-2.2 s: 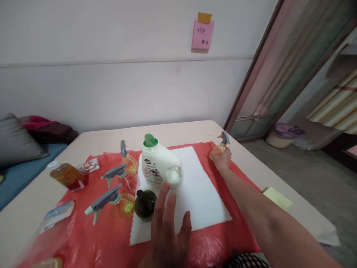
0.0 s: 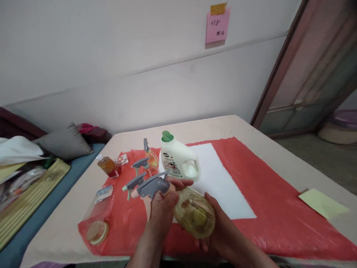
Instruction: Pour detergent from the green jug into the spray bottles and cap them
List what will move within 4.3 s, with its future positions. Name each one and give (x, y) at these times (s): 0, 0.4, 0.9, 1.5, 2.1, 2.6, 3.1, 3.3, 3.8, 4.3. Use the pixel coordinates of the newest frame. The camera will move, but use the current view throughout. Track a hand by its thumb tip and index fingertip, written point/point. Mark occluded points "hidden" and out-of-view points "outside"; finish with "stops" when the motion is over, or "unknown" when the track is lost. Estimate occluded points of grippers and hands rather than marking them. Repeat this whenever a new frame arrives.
translucent yellow spray bottle body: (194, 213) (190, 224) (186, 216) (197, 162) (174, 129) (163, 126) (162, 123) (166, 124) (201, 176) (203, 189)
grey spray head with peach trigger: (153, 186) (145, 194) (145, 187) (121, 187) (123, 183) (117, 187) (111, 189) (113, 189) (118, 191) (140, 183)
left hand: (178, 189)/(180, 186) (173, 197)/(183, 192) (167, 182)/(174, 181) (138, 171)/(145, 168) (140, 168)/(146, 169) (129, 172)/(140, 170) (123, 174)/(136, 173) (125, 174)/(137, 172) (130, 175)/(142, 172) (156, 171)/(164, 169)
right hand: (201, 190)/(179, 206) (203, 204)/(178, 214) (197, 206)/(183, 193) (199, 156)/(198, 151) (173, 136)/(173, 120) (164, 134)/(160, 118) (163, 132)/(159, 116) (166, 133)/(163, 117) (208, 165)/(197, 162) (210, 184)/(203, 175)

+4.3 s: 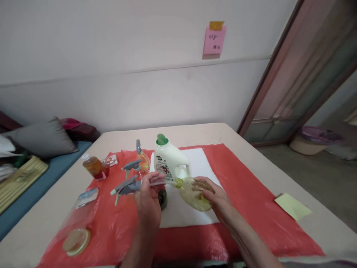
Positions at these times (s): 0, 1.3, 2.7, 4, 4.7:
translucent yellow spray bottle body: (195, 194) (193, 200) (190, 201) (177, 205) (192, 211)
grey spray head with peach trigger: (132, 188) (143, 189) (153, 184) (136, 191) (189, 194)
left hand: (149, 175)/(157, 173) (170, 183)/(172, 171) (172, 180)/(181, 171) (164, 186)/(171, 182) (195, 207)/(190, 189)
right hand: (201, 189)/(195, 180) (193, 216)/(207, 183) (190, 212)/(209, 187) (193, 216)/(178, 190) (182, 220)/(181, 193)

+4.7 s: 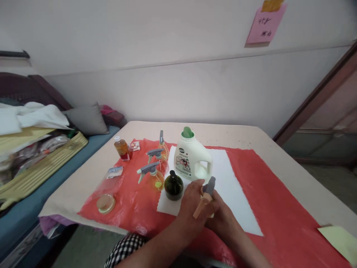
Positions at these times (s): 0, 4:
translucent yellow spray bottle body: (209, 208) (190, 196)
grey spray head with peach trigger: (208, 191) (192, 184)
right hand: (198, 212)/(200, 187) outside

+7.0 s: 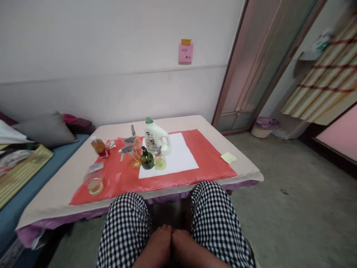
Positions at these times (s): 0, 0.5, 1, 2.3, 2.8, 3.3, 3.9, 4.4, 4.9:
translucent yellow spray bottle body: (160, 162) (160, 162) (160, 162) (160, 162) (162, 162) (162, 160) (165, 161) (175, 167) (166, 158)
grey spray head with peach trigger: (158, 150) (158, 150) (158, 150) (158, 150) (160, 153) (160, 152) (165, 150) (180, 138) (191, 137)
left hand: (166, 240)/(173, 232) (176, 186)/(179, 184) (180, 162)/(183, 162) (166, 149)/(173, 162) (164, 160)/(157, 163) (164, 161)/(157, 157) (169, 160)/(165, 155) (176, 162)/(180, 159) (169, 160)/(164, 152)

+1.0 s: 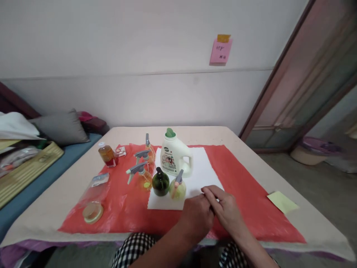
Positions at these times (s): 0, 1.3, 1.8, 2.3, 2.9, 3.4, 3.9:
translucent yellow spray bottle body: (178, 191) (178, 191) (179, 189) (178, 186) (183, 191) (205, 216) (184, 185)
grey spray head with peach trigger: (179, 178) (179, 178) (177, 176) (177, 174) (186, 176) (214, 166) (224, 160)
left hand: (210, 204)/(214, 203) (191, 180)/(199, 203) (182, 189)/(172, 190) (182, 190)/(172, 180) (189, 190)/(184, 182) (210, 212)/(212, 202) (190, 191)/(182, 175)
right hand: (204, 188)/(200, 192) (207, 167)/(208, 186) (191, 194)/(182, 175) (187, 193)/(182, 177) (184, 181)/(186, 182) (213, 168)/(206, 170) (224, 164)/(225, 168)

